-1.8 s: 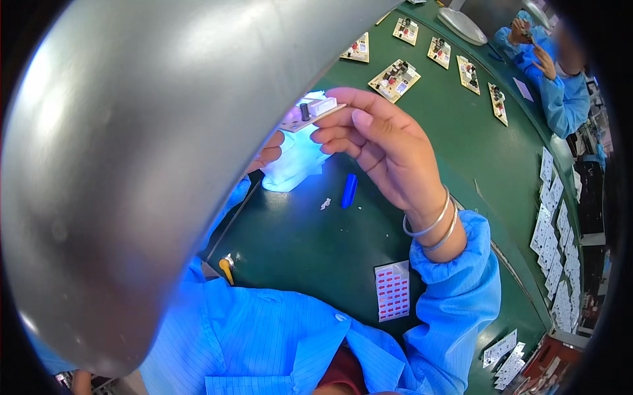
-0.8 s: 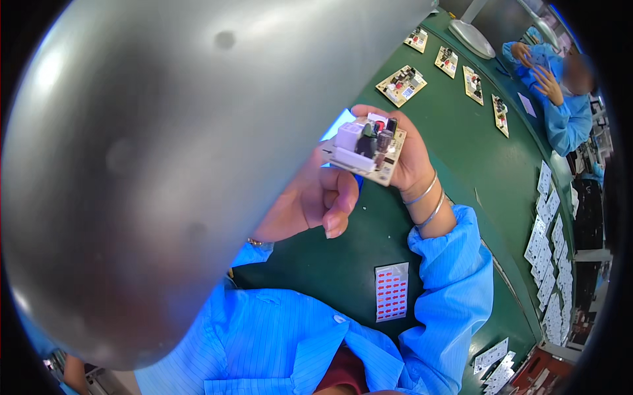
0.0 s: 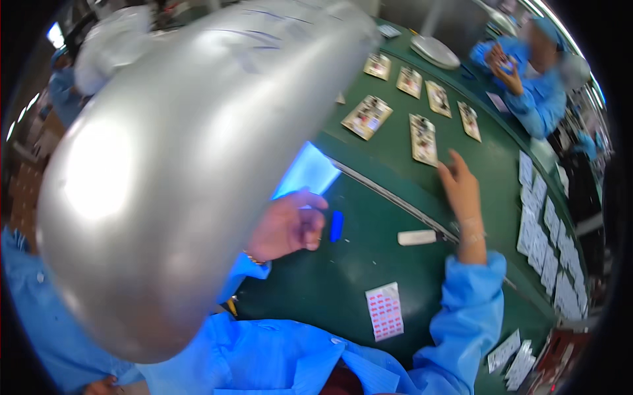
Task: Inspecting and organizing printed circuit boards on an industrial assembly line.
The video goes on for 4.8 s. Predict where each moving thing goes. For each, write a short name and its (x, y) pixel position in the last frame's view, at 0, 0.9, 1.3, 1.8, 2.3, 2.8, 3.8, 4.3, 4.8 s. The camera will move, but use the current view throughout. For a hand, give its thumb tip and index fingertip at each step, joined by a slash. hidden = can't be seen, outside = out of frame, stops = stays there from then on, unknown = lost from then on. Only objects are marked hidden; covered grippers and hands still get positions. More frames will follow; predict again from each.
white and cream circuit board: hidden (435, 189) (337, 168) (334, 165) (335, 165) (336, 165) (343, 162) (352, 164) (340, 166)
left hand: (304, 190)/(323, 206) (322, 210)/(338, 201) (303, 198)/(271, 125) (301, 200)/(238, 126) (300, 198)/(234, 128) (308, 196)/(249, 133) (314, 195)/(262, 130) (309, 186)/(287, 139) (286, 146)/(320, 163)
right hand: (440, 168)/(451, 157) (446, 213)/(465, 188) (351, 185)/(356, 138) (349, 189)/(380, 122) (352, 188)/(381, 124) (355, 184)/(391, 119) (362, 182)/(389, 119) (379, 170)/(376, 131) (394, 153)/(372, 160)

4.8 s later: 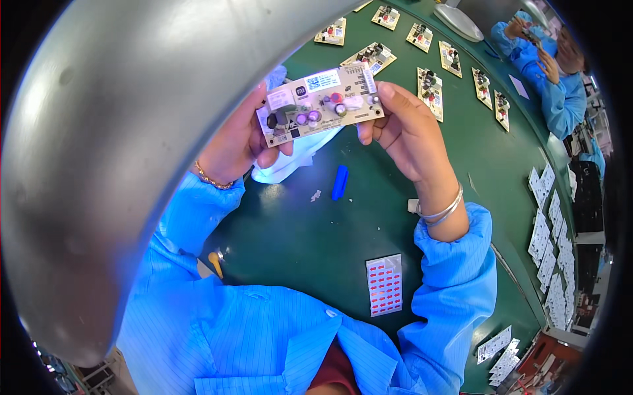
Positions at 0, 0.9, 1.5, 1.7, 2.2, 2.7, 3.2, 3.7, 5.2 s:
white and cream circuit board: (319, 104) (312, 134) (469, 128) (465, 123) stops
white and cream circuit board: hidden hidden (533, 229) (533, 229) (533, 222) (468, 153) (321, 118) (325, 122) (334, 103)
left hand: (254, 79)/(297, 101) (229, 96)/(295, 107) (285, 117)/(297, 142) (274, 114)/(283, 140) (274, 124)/(277, 144) (285, 150)/(289, 123) (293, 153)/(285, 81) (291, 155)/(266, 64) (295, 144)/(263, 67)
right hand: (387, 86)/(359, 95) (376, 113)/(347, 105) (478, 142)/(475, 139) (497, 159)/(500, 158) (524, 221)/(534, 224) (461, 168)/(489, 138) (346, 140)/(331, 80) (352, 147)/(348, 77) (382, 125)/(402, 59)

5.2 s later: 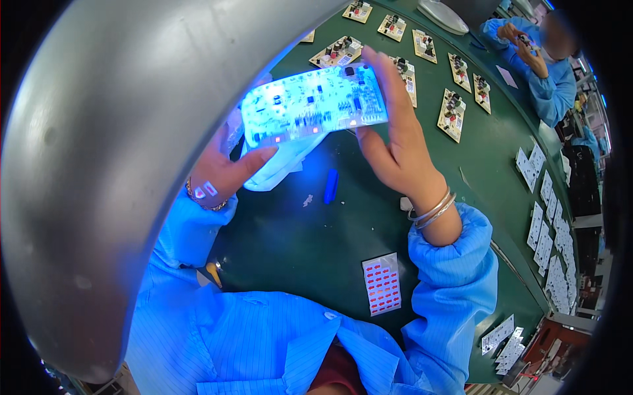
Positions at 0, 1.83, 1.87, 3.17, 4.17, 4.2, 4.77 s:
white and cream circuit board: (315, 104) (271, 165) (266, 170) (476, 138) stops
white and cream circuit board: hidden hidden hidden (538, 160) (314, 128) (315, 128) (307, 110)
left hand: (277, 148)/(242, 74) (246, 103)/(288, 117) (243, 106)/(287, 120) (256, 116)/(279, 138) (274, 153)/(242, 68) (274, 152)/(243, 68) (255, 154)/(177, 98)
right hand: (364, 122)/(378, 55) (339, 154)/(316, 150) (333, 160)/(313, 153) (519, 170)/(539, 167) (345, 148)/(334, 110) (343, 148)/(333, 110) (344, 136)/(369, 73)

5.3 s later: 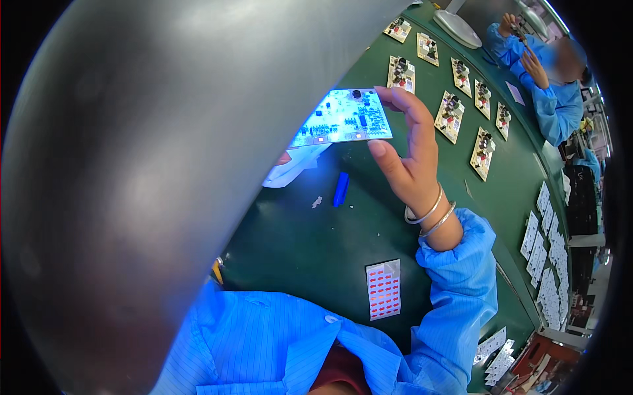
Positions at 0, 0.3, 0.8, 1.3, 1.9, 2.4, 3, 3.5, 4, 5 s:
white and cream circuit board: (336, 118) (344, 118) (349, 120) (343, 114) (353, 113) (290, 170) (511, 174) (488, 170) stops
white and cream circuit board: (529, 235) (529, 235) (529, 235) (529, 235) (529, 235) (529, 235) (529, 235) (529, 235) (510, 181) (329, 94)
left hand: (279, 178)/(228, 64) (282, 163)/(230, 69) (288, 159)/(259, 80) (280, 141)/(273, 91) (229, 73)/(306, 110) (239, 95)/(299, 159) (261, 109)/(261, 144) (285, 144)/(271, 166) (280, 148)/(274, 156) (270, 140)/(215, 66)
right hand: (368, 145)/(392, 89) (373, 145)/(392, 93) (362, 175)/(399, 91) (357, 163)/(394, 90) (368, 153)/(377, 111) (330, 199)/(323, 146) (496, 183)/(514, 179) (512, 200)/(532, 204) (493, 197)/(520, 183) (348, 132)/(379, 59)

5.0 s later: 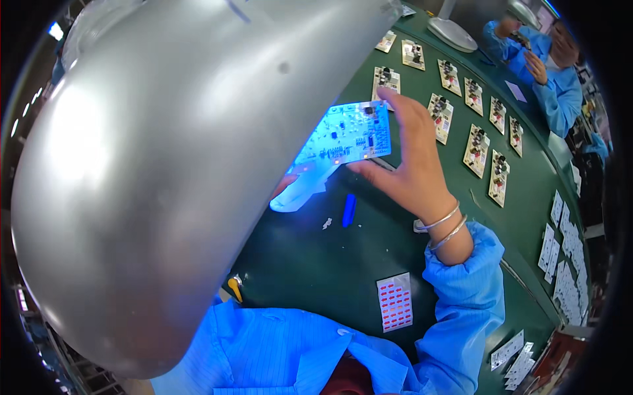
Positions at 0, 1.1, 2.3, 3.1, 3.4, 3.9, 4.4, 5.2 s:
white and cream circuit board: (338, 135) (342, 153) (347, 162) (357, 141) (342, 163) (372, 136) (357, 185) (466, 154)
left hand: (289, 174)/(233, 114) (286, 186)/(261, 121) (286, 193)/(241, 152) (261, 117)/(288, 138) (257, 128)/(276, 140) (265, 126)/(316, 153) (297, 175)/(321, 195) (299, 174)/(327, 211)
right hand: (360, 162)/(383, 92) (364, 186)/(395, 99) (378, 169)/(397, 103) (374, 193)/(379, 130) (336, 245)/(341, 167) (374, 181)/(390, 120) (382, 197)/(388, 134) (490, 140)/(445, 117)

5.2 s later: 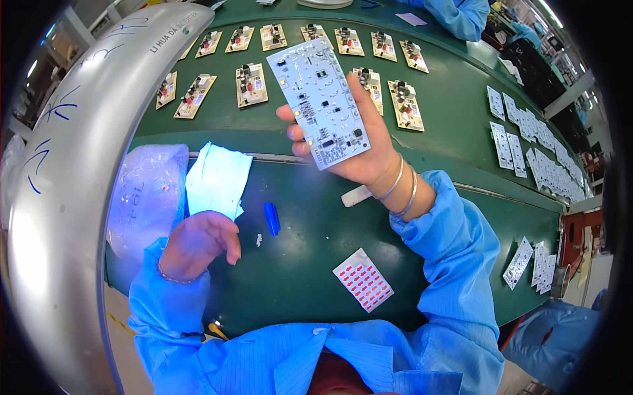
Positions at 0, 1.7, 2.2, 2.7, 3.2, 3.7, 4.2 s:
white and cream circuit board: (318, 104) (317, 112) (440, 105) (436, 114) (453, 133) (464, 145) (361, 383)
left hand: (184, 212)/(230, 230) (208, 216)/(233, 231) stops
right hand: (354, 74)/(289, 83) (360, 79)/(285, 88) (472, 95)/(417, 81) (482, 111)/(409, 91) (504, 147)/(410, 97) (497, 164)/(434, 97) outside/(387, 384)

